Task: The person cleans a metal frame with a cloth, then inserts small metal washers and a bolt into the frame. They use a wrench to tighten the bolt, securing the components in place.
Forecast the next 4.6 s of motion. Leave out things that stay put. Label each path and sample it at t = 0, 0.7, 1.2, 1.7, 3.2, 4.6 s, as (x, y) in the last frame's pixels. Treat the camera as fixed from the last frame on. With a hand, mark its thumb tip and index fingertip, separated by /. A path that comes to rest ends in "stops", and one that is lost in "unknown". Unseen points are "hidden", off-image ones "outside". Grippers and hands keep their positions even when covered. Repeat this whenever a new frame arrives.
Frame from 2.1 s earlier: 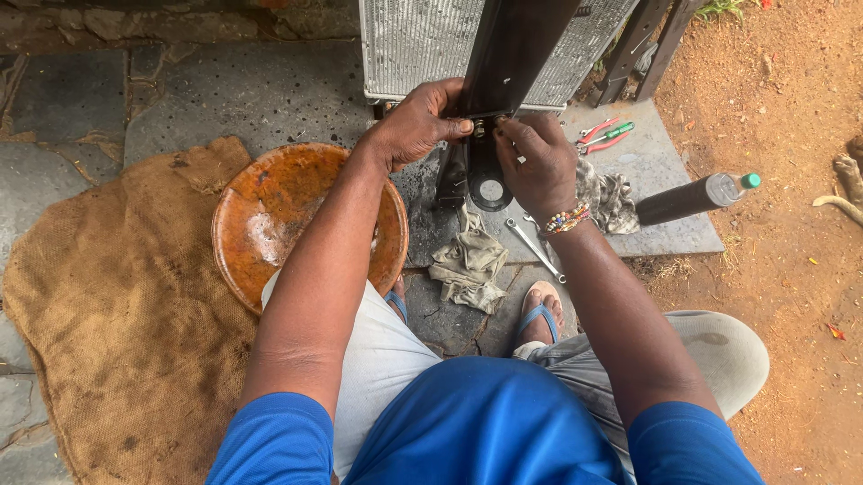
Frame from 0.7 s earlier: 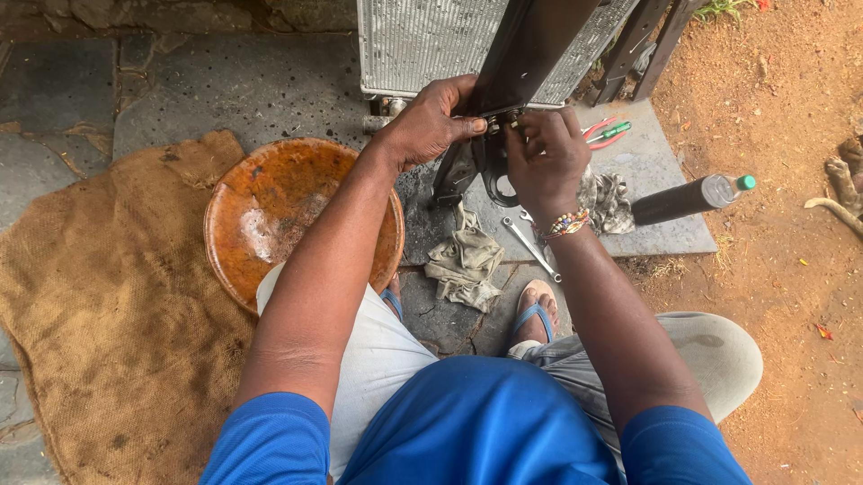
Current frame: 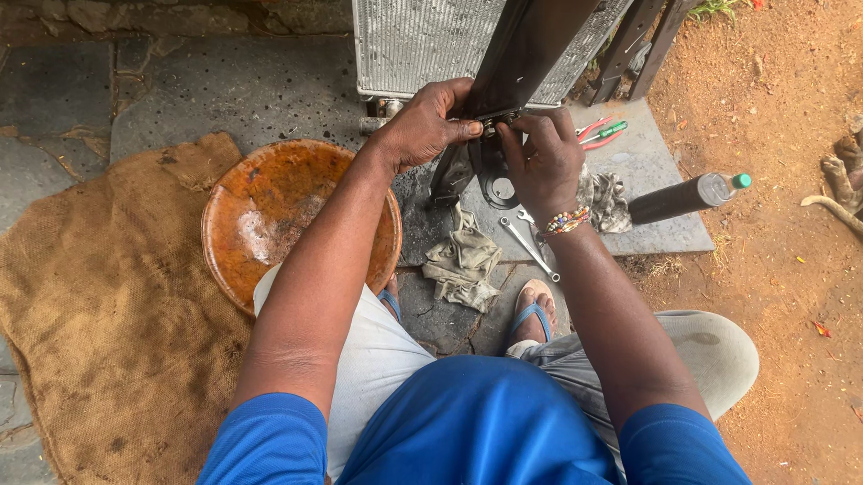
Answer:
right hand: (500, 129)/(519, 124) (508, 136)/(522, 133) (501, 136)/(522, 133) (503, 138)/(521, 134) (505, 138)/(519, 132) (518, 142)/(522, 128)

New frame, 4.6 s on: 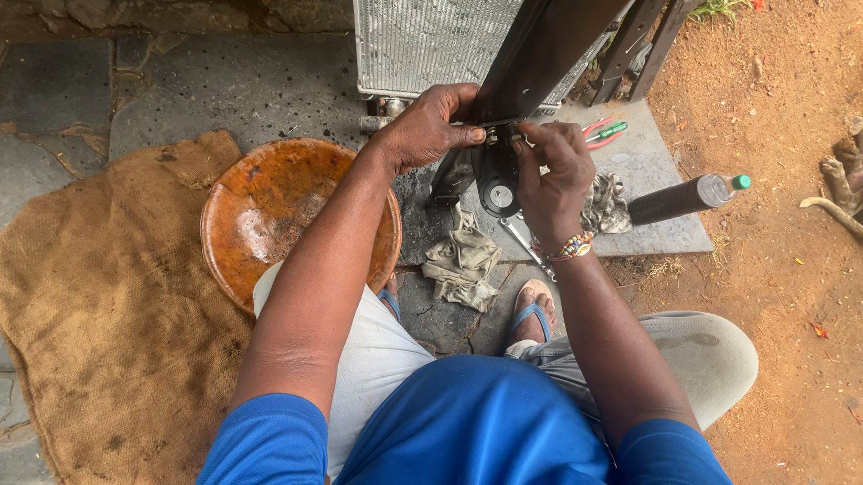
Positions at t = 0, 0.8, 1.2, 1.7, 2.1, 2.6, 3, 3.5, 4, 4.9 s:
right hand: (521, 144)/(525, 130) (513, 144)/(523, 135) (509, 143)/(523, 132) (507, 138)/(525, 134) (504, 140)/(523, 135) stops

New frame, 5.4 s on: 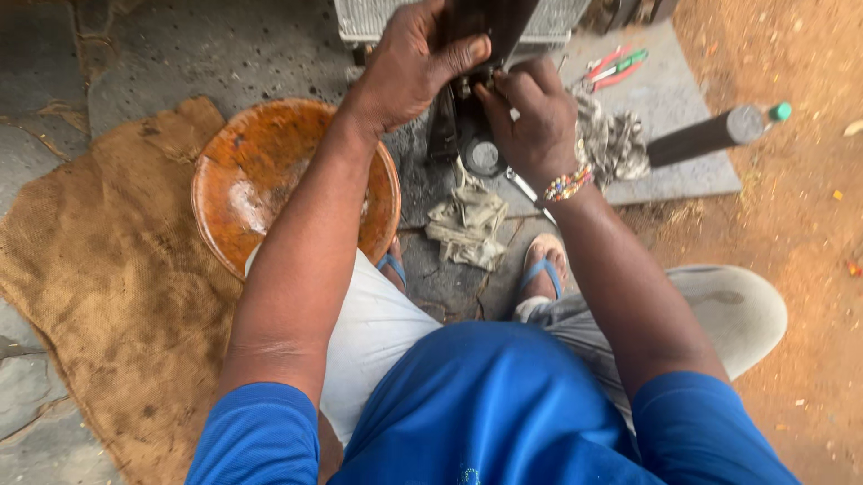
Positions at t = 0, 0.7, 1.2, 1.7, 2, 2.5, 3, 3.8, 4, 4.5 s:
black metal frame: (488, 27) (492, 20) outside outside outside outside outside outside outside outside
small metal bolt: (491, 81) (495, 51) (495, 51) (495, 51) (495, 51) (499, 71) (501, 70) (500, 70) (500, 77) (494, 70)
small open-ended wrench: (533, 170) (533, 170) (533, 170) (560, 113) (594, 41) (491, 122) (492, 119) (501, 122) (509, 118) (552, 86)
left hand: (485, 48)/(489, 23) (482, 16)/(476, 10) (488, 3)/(479, 2) (506, 18)/(494, 21) (497, 28)/(489, 21) (499, 37)/(492, 18) (503, 37)/(495, 20) (503, 37)/(496, 17) (501, 48)/(491, 32) (484, 19)/(489, 26)
right hand: (483, 88)/(500, 84) (475, 214)/(477, 220) (528, 167)/(527, 163) (546, 127)/(544, 135) (601, 49)/(591, 57) (492, 132)/(496, 119) (489, 130)/(494, 116) (496, 127)/(501, 113) (501, 117)/(508, 108) (551, 81)/(541, 77)

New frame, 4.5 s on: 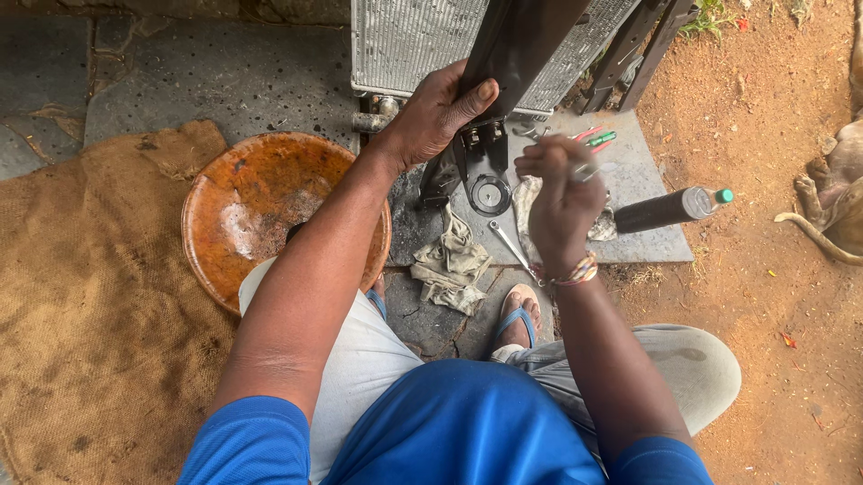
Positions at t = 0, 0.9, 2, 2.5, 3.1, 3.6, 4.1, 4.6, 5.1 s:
black metal frame: (512, 61) (518, 65) (521, 64) (522, 62) (524, 65) (531, 67) (524, 64) stops
small open-ended wrench: (553, 151) (532, 172) (504, 178) (502, 178) (495, 176) (523, 187) (523, 179) (535, 163) (543, 164)
left hand: (495, 90)/(495, 97) (501, 89)/(502, 97) (505, 91)/(509, 92) (506, 91)/(508, 93) (505, 94)/(507, 95) (509, 102)/(514, 102) (505, 94)/(505, 96) (508, 99)/(510, 98) (503, 95)/(510, 89)
right hand: (546, 148)/(537, 144) (519, 168)/(517, 165) (489, 193)/(492, 177) (490, 204)/(485, 181) (486, 199)/(482, 180) (518, 187)/(516, 176) (515, 179)/(511, 179) (545, 160)/(526, 156) (556, 169)/(545, 144)

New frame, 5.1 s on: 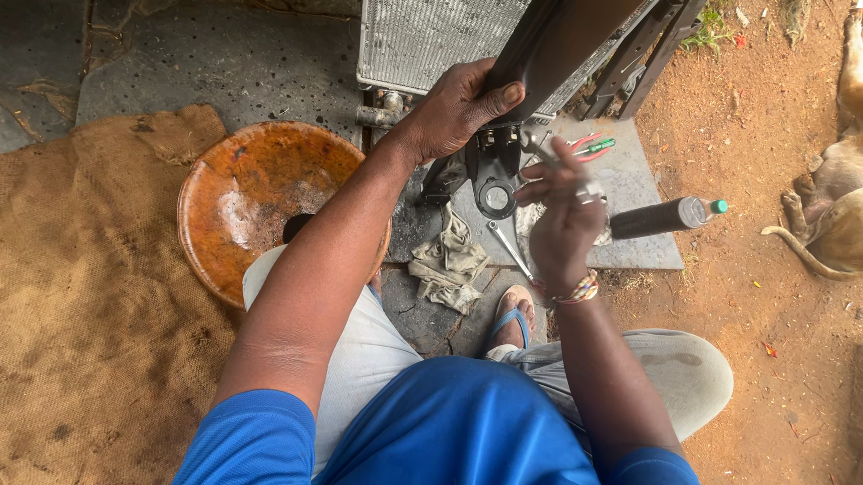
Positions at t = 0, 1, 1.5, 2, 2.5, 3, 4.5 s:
small open-ended wrench: (557, 166) (571, 160) (514, 182) (547, 162) (544, 183) (518, 180) (536, 171)
right hand: (568, 172)/(558, 146) (579, 160)/(556, 156) (494, 191)/(499, 173) (541, 161)/(533, 154) (534, 177)/(531, 167) (502, 188)/(503, 175) (529, 167)/(521, 159)

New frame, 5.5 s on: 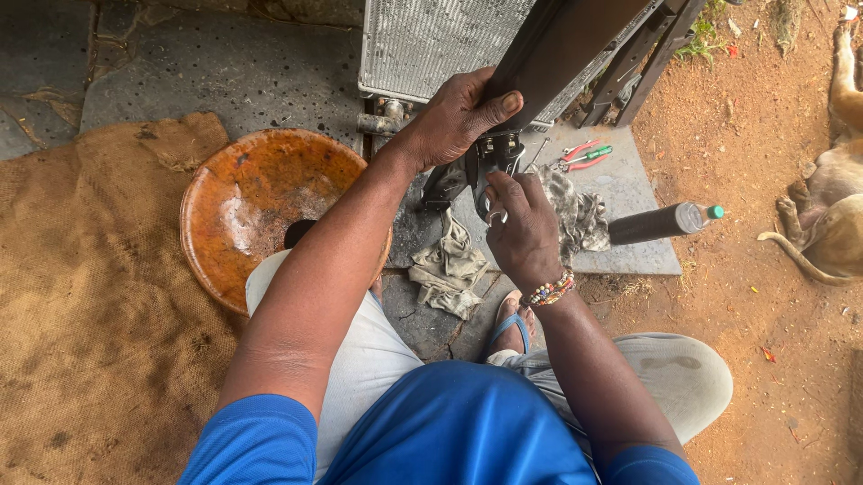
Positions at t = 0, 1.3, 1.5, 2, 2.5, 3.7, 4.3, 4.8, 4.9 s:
small open-ended wrench: (506, 182) (513, 186) (505, 181) (503, 181) (538, 178) (506, 182) (507, 185) (533, 172) (537, 173)
left hand: (519, 102)/(524, 93) (521, 103)/(525, 98) (520, 103)/(524, 94) (523, 112)/(512, 116) stops
right hand: (499, 209)/(492, 174) (505, 192)/(505, 179) (499, 208)/(493, 175) (494, 206)/(489, 174) (535, 175)/(524, 169) (494, 195)/(491, 177) (499, 200)/(493, 179) (520, 175)/(516, 168) (527, 175)/(523, 169)

